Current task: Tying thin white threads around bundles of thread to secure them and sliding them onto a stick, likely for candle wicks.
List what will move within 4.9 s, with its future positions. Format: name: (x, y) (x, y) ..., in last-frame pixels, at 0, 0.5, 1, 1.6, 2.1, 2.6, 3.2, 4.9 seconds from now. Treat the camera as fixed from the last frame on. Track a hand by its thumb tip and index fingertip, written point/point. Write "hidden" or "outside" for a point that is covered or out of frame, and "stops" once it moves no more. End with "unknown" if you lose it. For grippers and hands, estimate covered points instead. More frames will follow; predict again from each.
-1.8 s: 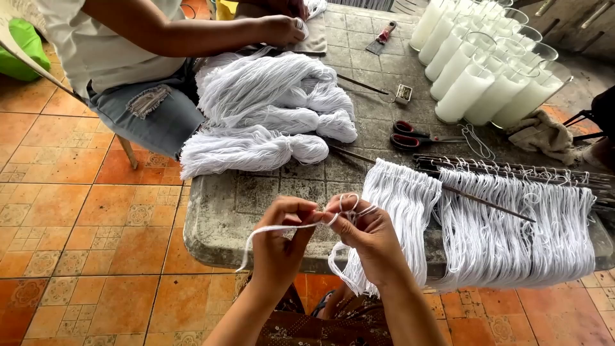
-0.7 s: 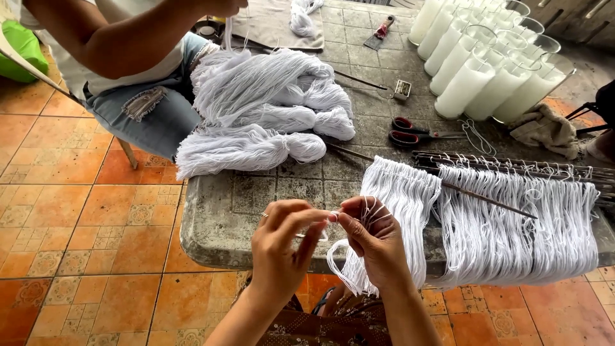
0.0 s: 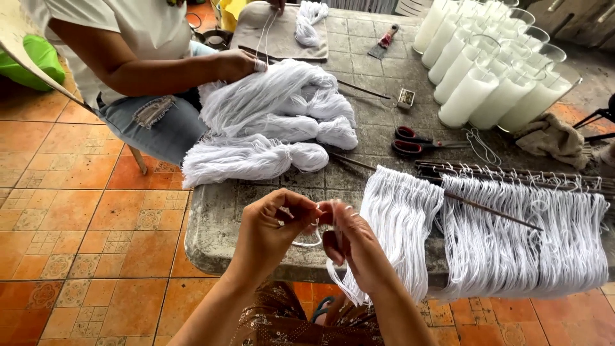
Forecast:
bunch of white thread loops: (348, 211) (317, 106) outside hidden hidden hidden hidden hidden
thin white thread: (312, 235) (285, 128) outside hidden hidden hidden hidden hidden
left hand: (318, 217)/(314, 211) (261, 87)/(270, 89) outside unknown
right hand: (338, 211)/(311, 217) (298, 116)/(290, 118) outside unknown

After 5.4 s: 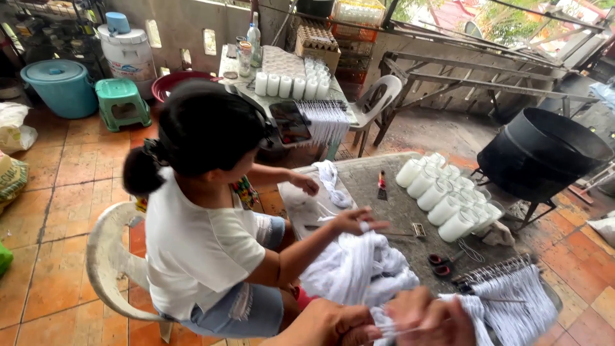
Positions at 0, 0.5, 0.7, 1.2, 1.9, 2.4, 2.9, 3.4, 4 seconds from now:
knotted white thread bundle: (376, 331) (376, 331) (376, 331) (390, 332) (385, 339) (384, 340) outside outside outside
bunch of white thread loops: (408, 325) outside outside (446, 310) (440, 324) (444, 323) (447, 329) (450, 319) (470, 340)
thin white thread: (382, 327) outside outside hidden hidden hidden hidden hidden hidden
left hand: (378, 335)/(365, 339) outside outside (435, 323)/(429, 311) (431, 329)/(423, 323) (427, 329)/(421, 326) outside/(436, 344) outside outside/(444, 341)
right hand: (457, 301)/(427, 335) outside outside (440, 319)/(438, 316) (432, 331)/(432, 332) (434, 330)/(431, 329) (440, 341)/(438, 335) (441, 330)/(439, 324) outside

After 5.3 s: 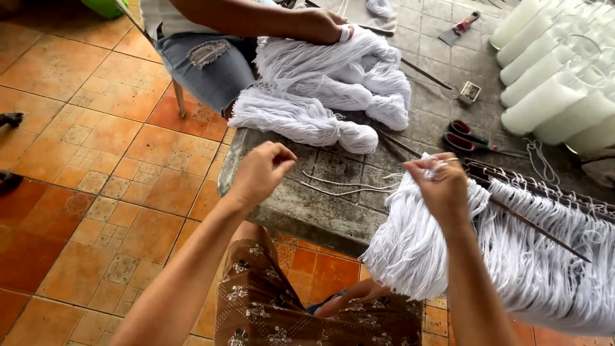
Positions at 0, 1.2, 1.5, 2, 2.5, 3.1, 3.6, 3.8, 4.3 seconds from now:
bunch of white thread loops: (434, 170) (364, 174) (383, 188) (395, 188) (467, 178) (393, 160) (427, 178) (434, 178) (424, 189)
thin white thread: (351, 185) (332, 170) (355, 183) (368, 189) (365, 162) (359, 170) (334, 193) (380, 183) (390, 182)
left hand: (296, 168)/(296, 164) (328, 166)/(322, 156) (356, 181)/(352, 180) (370, 193)/(368, 175) (311, 156)/(306, 163) (360, 188)/(362, 188) (383, 181)/(389, 167) (392, 212)/(385, 214) (381, 184)/(379, 183)
right hand: (403, 169)/(407, 166) (326, 178)/(327, 177) (346, 188)/(348, 187) (356, 189)/(361, 187) (433, 174)/(454, 160) (360, 169)/(358, 163) (393, 185)/(394, 179) (402, 178)/(410, 178) (394, 190)/(395, 189)

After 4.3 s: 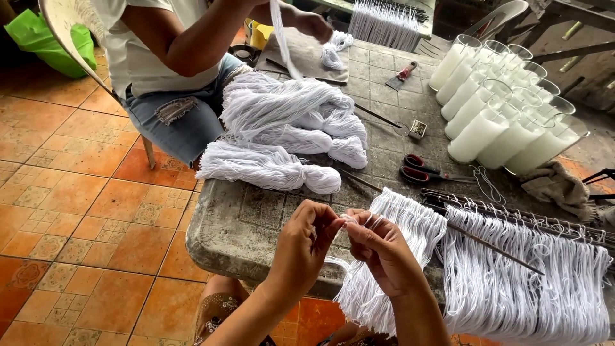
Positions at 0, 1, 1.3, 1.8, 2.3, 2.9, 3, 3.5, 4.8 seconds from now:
bunch of white thread loops: (376, 225) (369, 236) (367, 227) (376, 231) (370, 220) (367, 219) (373, 219) (385, 219) (374, 187)
thin white thread: (345, 221) (325, 230) (327, 234) (329, 219) (339, 231) (353, 234) (353, 225) hidden hidden
left hand: (337, 224)/(335, 223) (327, 218)/(328, 215) (331, 219)/(328, 213) (317, 208)/(315, 199) (338, 232)/(345, 221) (350, 235)/(354, 224) (343, 242)/(348, 238) (304, 191)/(304, 166) (302, 194)/(303, 170)
right hand: (350, 228)/(350, 227) (380, 226)/(362, 200) (340, 230)/(337, 229) (344, 230)/(340, 229) (342, 231)/(337, 226) (388, 202)/(352, 187) (396, 200)/(361, 180) (394, 203)/(381, 206) (352, 185)/(351, 183)

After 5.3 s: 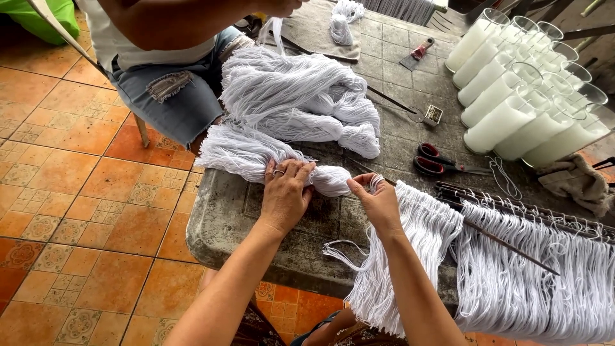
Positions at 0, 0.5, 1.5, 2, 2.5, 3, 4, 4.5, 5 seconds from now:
knotted white thread bundle: (269, 162) (274, 176) stops
bunch of white thread loops: (376, 184) (391, 193) (379, 195) (424, 210) (443, 255) (432, 209) (298, 227) (317, 234) (338, 246)
thin white thread: hidden hidden hidden (367, 205) (415, 284) (325, 226) (267, 237) (289, 238) (317, 248)
left hand: (311, 190)/(313, 166) (324, 200)/(324, 181) (341, 206)/(348, 193) (333, 195)/(341, 190) (370, 212)/(392, 205) (265, 228)/(282, 218) (254, 241)/(245, 231) (279, 232)/(279, 221) (318, 246)/(315, 249)
right hand: (346, 181)/(352, 182) (364, 195)/(367, 198) (355, 192)/(361, 191) (391, 222)/(392, 226) (399, 275)/(403, 261) (401, 216)/(410, 210) (280, 245)/(281, 236) (286, 248)/(287, 247) (306, 259)/(309, 261)

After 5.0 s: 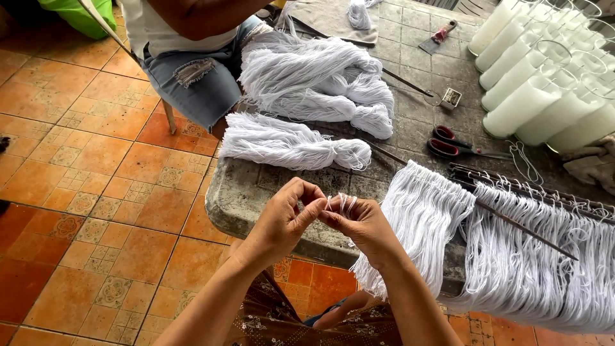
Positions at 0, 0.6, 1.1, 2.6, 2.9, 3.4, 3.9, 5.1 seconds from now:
bunch of white thread loops: (346, 204) (453, 176) (364, 194) (394, 200) (391, 202) (393, 200) (397, 206) (379, 197)
thin white thread: (326, 204) (354, 180) (342, 197) (369, 199) (375, 199) (373, 202) (359, 195) (365, 203)
left hand: (326, 199)/(324, 205) (300, 195)/(308, 202) (334, 194)/(334, 194) (372, 200)/(363, 201) (370, 208)/(378, 200) (369, 205)/(369, 203) (349, 190)/(348, 190) (357, 196)/(364, 185)
right hand: (315, 215)/(318, 217) (416, 167)/(423, 177) (337, 205)/(356, 215) (375, 207)/(380, 207) (380, 208)/(379, 212) (378, 200)/(376, 209) (378, 205)/(371, 206) (377, 201)/(383, 210)

